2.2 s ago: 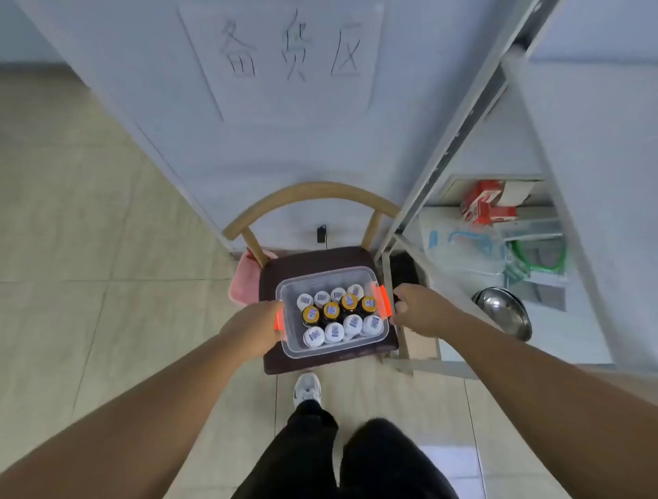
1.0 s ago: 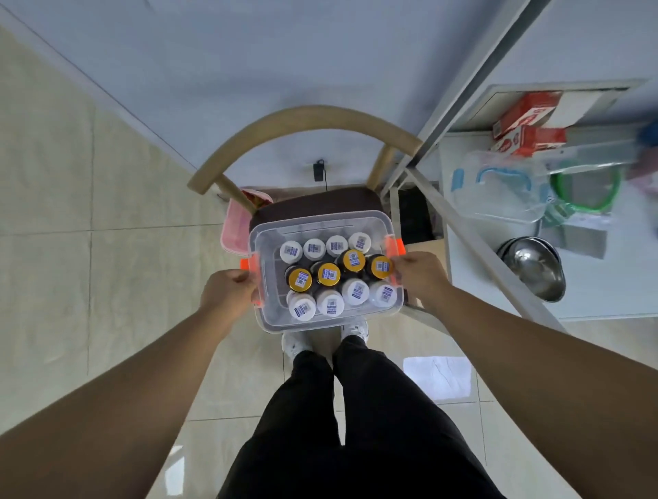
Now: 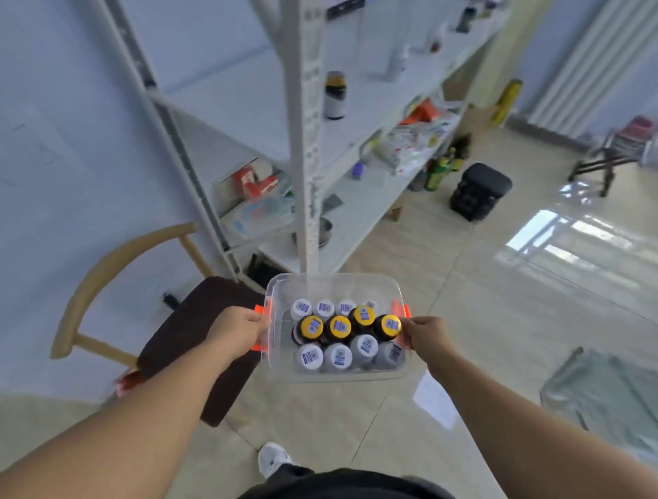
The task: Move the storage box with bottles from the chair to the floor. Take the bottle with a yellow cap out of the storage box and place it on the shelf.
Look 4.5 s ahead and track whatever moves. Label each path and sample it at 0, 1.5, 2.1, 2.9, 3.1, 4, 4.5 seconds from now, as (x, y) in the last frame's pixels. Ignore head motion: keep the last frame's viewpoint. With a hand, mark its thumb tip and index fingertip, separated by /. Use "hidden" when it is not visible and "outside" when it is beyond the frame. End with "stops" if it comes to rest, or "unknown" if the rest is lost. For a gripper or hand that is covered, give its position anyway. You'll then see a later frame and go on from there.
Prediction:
clear storage box with orange latches: (335, 326) (556, 146) (543, 103) (522, 128) (513, 140) (505, 147) (505, 147)
dark bottle with yellow cap: (308, 329) (542, 134) (532, 94) (512, 122) (504, 134) (499, 140) (497, 148)
dark bottle with yellow cap: (336, 329) (559, 144) (545, 101) (523, 125) (514, 137) (511, 140) (505, 149)
dark bottle with yellow cap: (360, 320) (572, 153) (556, 110) (531, 133) (521, 145) (514, 155) (514, 155)
dark bottle with yellow cap: (386, 327) (589, 163) (570, 115) (541, 137) (531, 148) hidden hidden
white bottle with white cap: (364, 349) (563, 169) (550, 120) (527, 140) (518, 151) hidden hidden
white bottle with white cap: (390, 355) (582, 178) (564, 126) (538, 144) (528, 155) hidden hidden
white bottle with white cap: (309, 357) (530, 152) (524, 107) (508, 129) (500, 141) (491, 150) (491, 150)
white bottle with white cap: (337, 357) (545, 163) (536, 116) (517, 135) (508, 147) stops
left hand: (269, 322)/(271, 331) (511, 125)/(511, 131) (509, 91)/(508, 95) (497, 117)/(494, 120) (490, 129)/(486, 132) (500, 142)/(495, 141) (496, 151)/(497, 148)
right hand: (397, 323)/(408, 340) (595, 162)/(599, 171) (577, 114)/(577, 119) (550, 137)/(548, 140) (540, 149)/(538, 152) (514, 142)/(516, 144) (506, 153)/(506, 153)

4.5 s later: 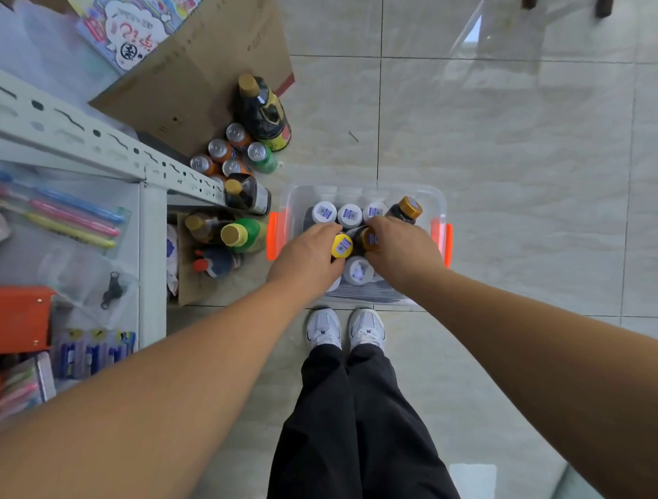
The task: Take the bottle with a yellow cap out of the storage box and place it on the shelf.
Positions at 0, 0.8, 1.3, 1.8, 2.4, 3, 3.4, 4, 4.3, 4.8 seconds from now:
dark bottle with yellow cap: (339, 246) (322, 23) hidden hidden hidden hidden hidden hidden hidden hidden
dark bottle with yellow cap: (365, 240) (436, 17) hidden hidden hidden hidden hidden hidden hidden hidden
left hand: (340, 255)/(339, 224) (367, 51)/(349, 15) unknown
right hand: (373, 247)/(371, 231) (427, 29)/outside unknown

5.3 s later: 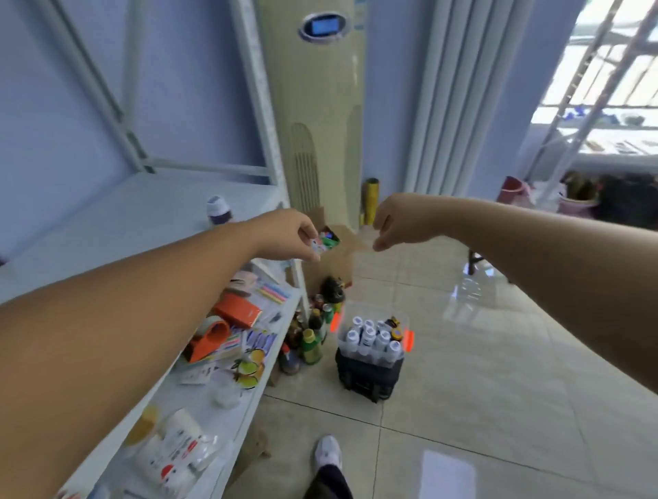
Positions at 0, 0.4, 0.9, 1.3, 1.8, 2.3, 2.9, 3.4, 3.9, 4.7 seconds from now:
dark bottle with yellow cap: (389, 325) (389, 325) (389, 325) (389, 325) (393, 326) (387, 305) (396, 159) (336, 58) (157, 135) hidden
dark bottle with yellow cap: (396, 335) (396, 335) (396, 335) (396, 335) (394, 337) (394, 314) (423, 170) (380, 60) (230, 104) hidden
left hand: (321, 259)/(316, 240) (374, 257)/(370, 249) (383, 291)/(380, 287) (386, 325)/(383, 320) (392, 330)/(393, 324) (390, 312)/(385, 305) (396, 169)/(398, 160) (343, 73)/(337, 61) (183, 154)/(157, 135) unknown
right hand: (372, 246)/(390, 239) (412, 256)/(422, 254) (414, 302)/(419, 298) (401, 329)/(401, 326) (404, 335)/(400, 335) (391, 316)/(392, 314) (418, 168)/(428, 170) (373, 53)/(380, 54) (216, 97)/(226, 102) unknown

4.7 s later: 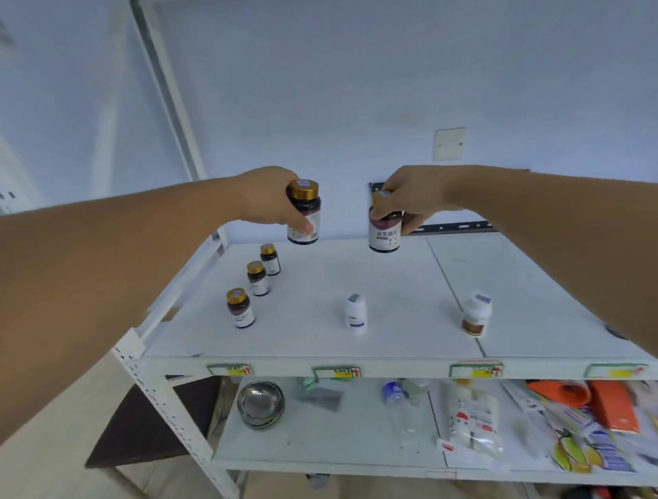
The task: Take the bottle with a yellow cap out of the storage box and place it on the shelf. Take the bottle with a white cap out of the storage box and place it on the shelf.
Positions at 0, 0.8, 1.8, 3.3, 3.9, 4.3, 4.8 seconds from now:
dark bottle with yellow cap: (303, 212) (267, 215) (276, 244) stops
dark bottle with yellow cap: (385, 222) (302, 218) (283, 234) stops
left hand: (313, 228)/(302, 213) (272, 224)/(266, 216) (268, 247)/(264, 236) outside outside outside outside
right hand: (373, 213)/(384, 219) (293, 214)/(305, 212) (280, 225)/(298, 223) outside outside outside outside

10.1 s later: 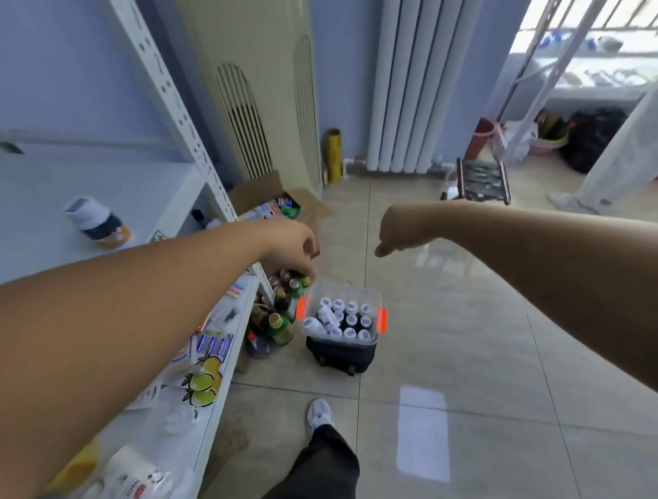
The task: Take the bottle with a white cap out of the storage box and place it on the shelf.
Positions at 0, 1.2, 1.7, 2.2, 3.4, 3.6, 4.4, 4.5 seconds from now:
white bottle with white cap: (314, 327) (320, 326) (320, 299) (282, 165) hidden hidden hidden hidden
white bottle with white cap: (328, 319) (324, 313) (334, 295) (306, 140) hidden hidden hidden hidden
left hand: (318, 275)/(312, 255) (319, 328)/(314, 319) (325, 299)/(317, 300) (288, 160)/(272, 167) unknown
right hand: (372, 254)/(401, 250) (323, 317)/(328, 313) (330, 302)/(333, 294) (302, 149)/(311, 137) unknown

